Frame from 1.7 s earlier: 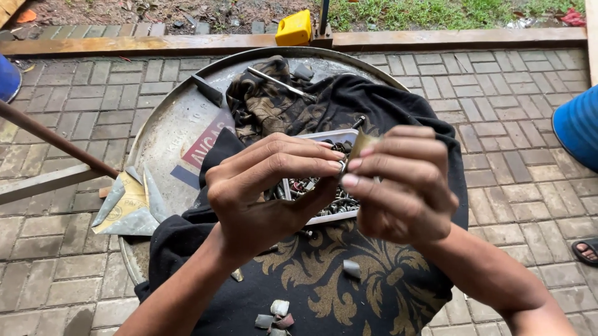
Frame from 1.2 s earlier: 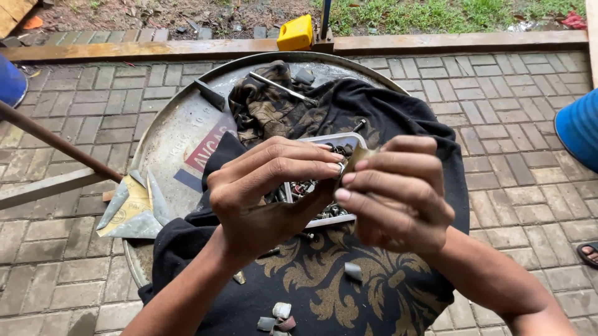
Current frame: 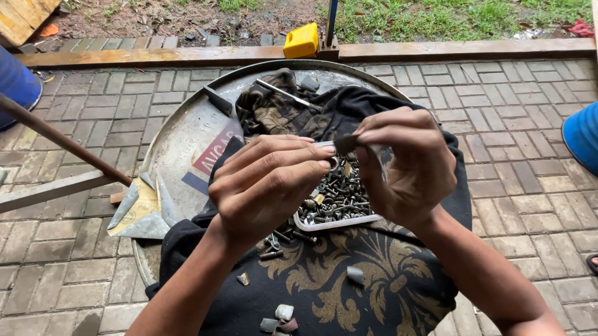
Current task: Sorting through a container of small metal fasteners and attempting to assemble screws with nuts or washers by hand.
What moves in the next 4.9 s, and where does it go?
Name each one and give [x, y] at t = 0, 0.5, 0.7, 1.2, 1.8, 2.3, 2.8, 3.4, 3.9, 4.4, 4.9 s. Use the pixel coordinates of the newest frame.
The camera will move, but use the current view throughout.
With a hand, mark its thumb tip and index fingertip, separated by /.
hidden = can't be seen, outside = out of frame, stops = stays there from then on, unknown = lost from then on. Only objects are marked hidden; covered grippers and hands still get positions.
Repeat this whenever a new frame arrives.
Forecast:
small folded piece of sandpaper: [346, 144] [345, 147] [351, 146] [345, 152] [350, 148] [347, 151] [350, 151] [356, 145] [347, 151] [343, 160] [367, 138]
right hand: [363, 145]/[374, 135] [355, 184]/[338, 180] [357, 185]/[337, 181] [347, 197]/[334, 195] [353, 186]/[342, 187] [350, 194]/[336, 193] [348, 194]/[338, 193] [356, 184]/[343, 181] [351, 196]/[338, 191] [336, 208]/[334, 207] [379, 142]/[411, 133]

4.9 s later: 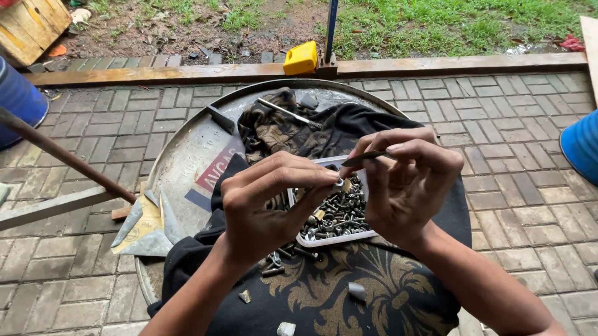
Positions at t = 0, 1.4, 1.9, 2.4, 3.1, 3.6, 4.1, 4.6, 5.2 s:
small folded piece of sandpaper: [363, 159] [344, 179] [343, 179] [344, 177] [349, 178] [352, 174] [355, 176] [351, 179] [348, 179]
left hand: [338, 185]/[332, 180] [329, 194]/[325, 184] [325, 188]/[320, 182] [324, 190]/[321, 181] [327, 195]/[321, 187] [332, 198]/[328, 188] [332, 198]/[330, 187] [332, 199]/[330, 186] [330, 195]/[329, 180]
right hand: [375, 162]/[404, 154] [350, 211]/[342, 206] [339, 219]/[334, 216] [344, 215]/[336, 212] [349, 213]/[338, 214] [361, 206]/[348, 202] [365, 201]/[350, 201] [359, 213]/[345, 208] [361, 208]/[343, 202]

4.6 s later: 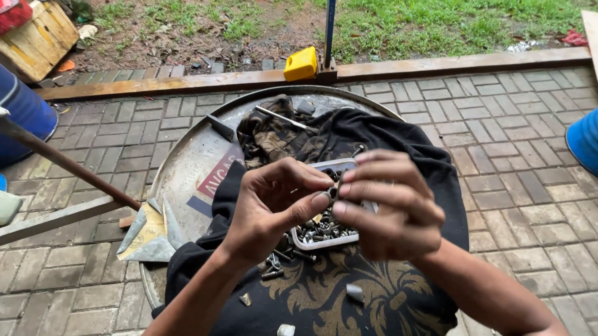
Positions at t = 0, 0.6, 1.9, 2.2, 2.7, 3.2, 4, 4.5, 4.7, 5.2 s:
small folded piece of sandpaper: [340, 183] [338, 183] [362, 162] [351, 165] [337, 181] [332, 189] [338, 180] [341, 183] [333, 188] [337, 183]
right hand: [348, 215]/[335, 211] [350, 210]/[334, 206] [363, 172]/[366, 176] [361, 182]/[360, 183] [346, 210]/[334, 206] [335, 227]/[323, 229] [341, 213]/[329, 206] [340, 211]/[332, 208] [324, 225]/[322, 222] [333, 217]/[328, 214]

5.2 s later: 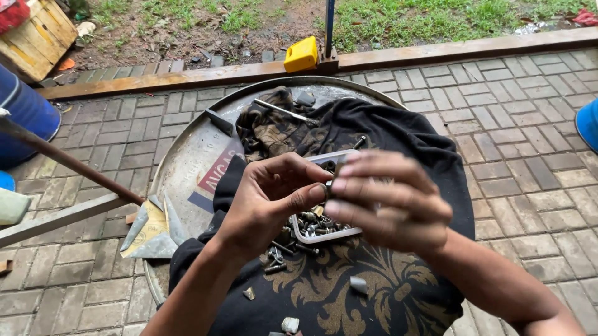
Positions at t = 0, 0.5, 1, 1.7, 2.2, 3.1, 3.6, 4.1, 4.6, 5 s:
small metal nut: [329, 186] [330, 183] [329, 184] [328, 182] [330, 182] [325, 178] [318, 170] [330, 171] [331, 171] [331, 175]
small folded piece of sandpaper: [336, 177] [340, 168] [341, 170] [336, 177] [342, 168] [330, 178] [347, 153] [337, 165] [335, 168] [341, 165]
left hand: [321, 195]/[325, 179] [324, 191]/[328, 177] [322, 193]/[324, 179] [321, 193]/[319, 176] [321, 193]/[323, 177] [318, 187]/[321, 175] [308, 178]/[311, 164] [324, 182]/[325, 173] [326, 184]/[327, 172] [326, 188]/[326, 176]
right hand: [332, 212]/[327, 210] [339, 203]/[331, 200] [337, 198]/[330, 199] [335, 207]/[323, 210] [348, 204]/[330, 201] [327, 216]/[320, 217] [357, 164]/[354, 162] [346, 189]/[339, 186] [335, 203]/[331, 200] [347, 187]/[340, 180]

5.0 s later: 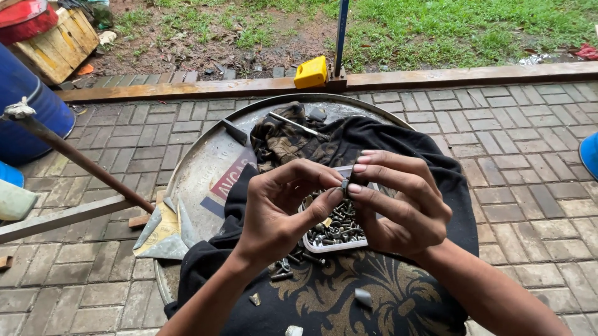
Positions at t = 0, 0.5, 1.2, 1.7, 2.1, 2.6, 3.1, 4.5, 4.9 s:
small folded piece of sandpaper: [354, 176] [353, 176] [346, 182] [347, 184] [343, 197] [340, 197] [349, 188] [352, 188] [357, 179]
right hand: [358, 197]/[353, 190] [357, 193]/[352, 185] [359, 202]/[343, 196] [360, 202]/[346, 196] [349, 234]/[335, 225] [347, 225]/[334, 223] [358, 204]/[345, 203] [343, 219]/[340, 220] [367, 196]/[363, 188]

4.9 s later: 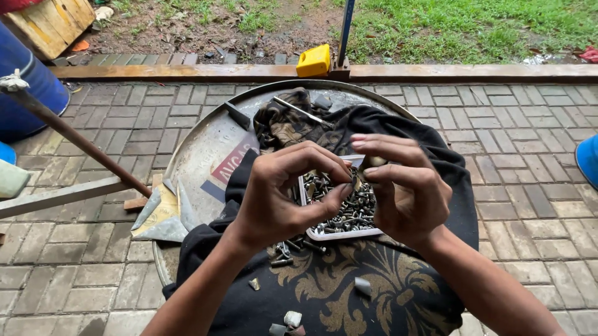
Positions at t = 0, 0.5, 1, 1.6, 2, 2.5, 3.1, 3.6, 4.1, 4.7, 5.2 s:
small metal nut: [353, 182] [344, 165] [346, 161] [348, 163] [350, 165] [349, 162] [342, 163] [340, 161] [348, 159] [349, 165] [348, 168]
small folded piece of sandpaper: [370, 165] [365, 162] [364, 159] [360, 152] [359, 150] [357, 155] [356, 154] [349, 155] [354, 158] [355, 162] [354, 167]
left hand: [351, 189]/[348, 182] [344, 182]/[335, 159] [342, 172]/[339, 153] [350, 179]/[343, 164] [349, 179]/[345, 164] [350, 177]/[345, 168] [348, 181]/[336, 157] [342, 177]/[333, 159] [348, 169]/[347, 160] [350, 176]/[346, 173] [350, 180]/[344, 182]
right hand: [379, 182]/[375, 174] [370, 168]/[376, 145] [367, 160]/[363, 153] [373, 160]/[366, 158] [367, 160]/[366, 160] [364, 165]/[363, 155] [362, 161]/[359, 160] [354, 160]/[354, 153] [363, 159]/[358, 160] [363, 168]/[360, 167] [363, 175]/[357, 174]

